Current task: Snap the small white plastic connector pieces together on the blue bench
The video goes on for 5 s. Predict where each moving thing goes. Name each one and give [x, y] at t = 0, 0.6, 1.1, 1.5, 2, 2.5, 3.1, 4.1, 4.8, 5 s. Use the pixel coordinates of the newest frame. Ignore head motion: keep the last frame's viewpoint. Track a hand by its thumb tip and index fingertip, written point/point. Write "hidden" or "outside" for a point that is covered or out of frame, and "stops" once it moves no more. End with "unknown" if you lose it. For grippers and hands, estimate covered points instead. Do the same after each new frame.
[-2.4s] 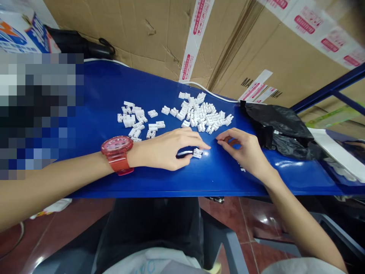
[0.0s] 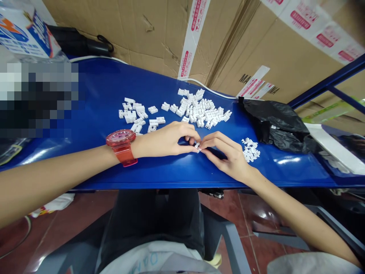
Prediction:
white plastic connector housing: [197, 146] [198, 148] [199, 136] [206, 129] [206, 129] hidden hidden hidden hidden hidden
white plastic connector housing: [161, 119] [161, 119] [164, 121] [166, 122] [192, 141] [192, 141] [191, 140] [194, 146] stops
left hand: [200, 150]/[198, 149] [200, 149]/[201, 149] [190, 138]/[197, 137] [171, 127]/[159, 124] [191, 144]/[194, 139] [195, 148]/[187, 142] [191, 144]/[196, 135] [196, 151]/[193, 147] [197, 151]/[191, 147] [197, 150]/[190, 147]
right hand: [204, 152]/[199, 151] [206, 150]/[201, 152] [208, 145]/[199, 141] [246, 139]/[243, 137] [226, 141]/[224, 141] [198, 140]/[196, 143] [229, 134]/[225, 127] [236, 139]/[237, 142] [198, 142]/[198, 144] [198, 142]/[198, 145]

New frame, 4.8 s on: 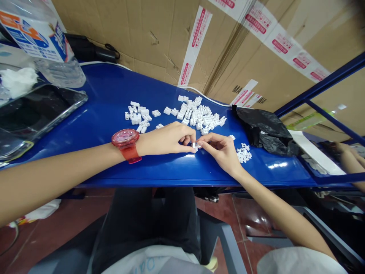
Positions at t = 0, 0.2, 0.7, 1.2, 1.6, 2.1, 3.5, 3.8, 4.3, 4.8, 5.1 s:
white plastic connector housing: [194, 146] [195, 147] [195, 145] [209, 131] [209, 130] [209, 130] hidden hidden hidden hidden hidden
white plastic connector housing: [232, 137] [232, 137] [232, 137] [228, 139] [225, 140] [196, 149] [196, 149] [197, 149] [196, 148] stops
white plastic connector housing: [167, 110] [167, 110] [167, 110] [167, 110] [171, 116] [184, 126] hidden hidden hidden hidden hidden
left hand: [197, 151]/[192, 148] [197, 151]/[190, 148] [196, 149]/[193, 149] [174, 118]/[170, 113] [170, 116]/[169, 115] [184, 126]/[181, 124] [199, 154]/[191, 149] [198, 152]/[194, 149] [197, 152]/[193, 149] [193, 152]/[194, 146] [193, 151]/[192, 147]
right hand: [198, 143]/[197, 145] [198, 143]/[197, 146] [199, 146]/[197, 149] [213, 127]/[212, 127] [227, 140]/[224, 141] [238, 146]/[238, 142] [200, 146]/[197, 146] [202, 148]/[198, 150] [202, 151]/[196, 153] [206, 150]/[202, 151] [199, 144]/[197, 145]

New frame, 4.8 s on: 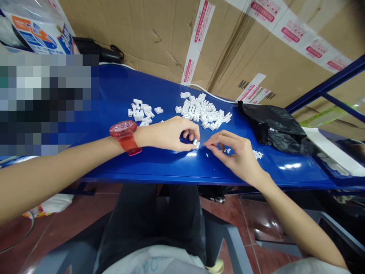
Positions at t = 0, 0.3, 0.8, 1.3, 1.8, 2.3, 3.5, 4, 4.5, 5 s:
white plastic connector housing: hidden hidden hidden hidden [176, 128] [189, 142] [193, 145] [197, 145] stops
left hand: [195, 148]/[197, 143] [196, 147]/[195, 144] [197, 147]/[194, 144] [181, 109]/[179, 104] [178, 130]/[179, 129] [189, 147]/[190, 142] [197, 152]/[187, 145] [194, 150]/[192, 140] [195, 150]/[202, 144] [199, 153]/[198, 148]
right hand: [209, 146]/[204, 147] [201, 139]/[199, 142] [200, 140]/[198, 143] [209, 141]/[210, 135] [209, 142]/[205, 143] [200, 141]/[201, 142] [196, 143]/[195, 147] [206, 140]/[203, 137] [208, 141]/[206, 143] [208, 141]/[207, 144]

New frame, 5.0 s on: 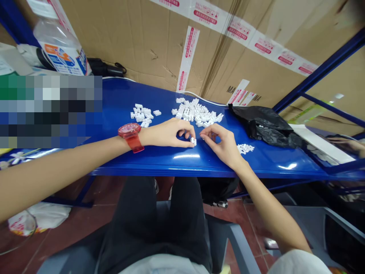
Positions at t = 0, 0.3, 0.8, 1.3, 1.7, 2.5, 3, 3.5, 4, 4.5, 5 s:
white plastic connector housing: [157, 113] [157, 113] [157, 113] [165, 116] [188, 134] [188, 134] [191, 137] [192, 138] [191, 137] [208, 126] hidden
left hand: [194, 146]/[194, 143] [195, 145]/[191, 143] [196, 143]/[192, 138] [170, 118]/[164, 117] [188, 137]/[187, 134] [190, 140]/[183, 136] [187, 139]/[189, 136] [190, 140]/[190, 136] [190, 139]/[190, 138] [151, 110]/[146, 106] [173, 123]/[168, 121]
right hand: [202, 136]/[201, 138] [197, 137]/[197, 140] [196, 137]/[196, 141] [216, 132]/[215, 132] [205, 140]/[203, 142] [191, 131]/[192, 129] [218, 145]/[215, 146] [195, 136]/[193, 137] [196, 138]/[192, 142] [207, 130]/[203, 123] [224, 148]/[220, 144]

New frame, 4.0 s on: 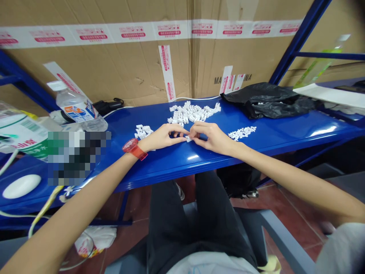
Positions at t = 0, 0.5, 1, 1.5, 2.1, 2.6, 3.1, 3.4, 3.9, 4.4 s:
white plastic connector housing: [188, 138] [202, 123] hidden hidden hidden hidden hidden hidden hidden hidden
white plastic connector housing: hidden hidden hidden [176, 135] [182, 135] [182, 135] [184, 135] [184, 136] [187, 136] [188, 137]
left hand: [188, 140]/[190, 138] [150, 126]/[145, 124] [170, 130]/[166, 130] [176, 137]/[173, 135] [186, 138]/[180, 135] [185, 139]/[181, 135] [187, 138]/[183, 137] [187, 138]/[184, 137] [190, 141]/[185, 138] [191, 140]/[186, 138]
right hand: [192, 137]/[191, 141] [202, 126]/[198, 121] [223, 137]/[220, 135] [199, 136]/[195, 137] [182, 132]/[183, 134] [181, 131]/[183, 129] [231, 131]/[228, 133] [220, 132]/[216, 134] [197, 134]/[195, 136] [189, 136]/[187, 140]

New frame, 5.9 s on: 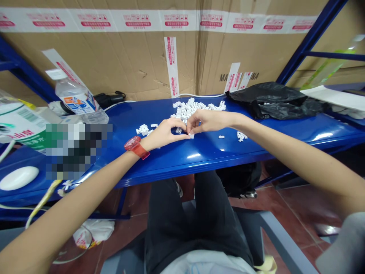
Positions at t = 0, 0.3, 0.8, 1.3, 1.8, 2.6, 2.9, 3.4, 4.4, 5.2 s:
white plastic connector housing: [179, 131] [179, 131] [179, 128] [192, 136] [194, 136] [193, 135] [194, 135] [193, 136] [192, 134] hidden
left hand: [195, 138]/[189, 135] [193, 137]/[188, 135] [181, 132]/[175, 129] [196, 141]/[190, 137] [195, 140]/[192, 137] [192, 138]/[200, 130] [195, 139]/[192, 136] [195, 140]/[190, 136] [183, 131]/[182, 128] [192, 135]/[193, 133]
right hand: [192, 133]/[190, 137] [189, 132]/[188, 131] [210, 122]/[210, 123] [201, 136]/[200, 137] [194, 133]/[193, 135] [231, 125]/[230, 124] [230, 134]/[231, 133] [197, 133]/[197, 134] [195, 133]/[195, 137] [234, 136]/[229, 133]

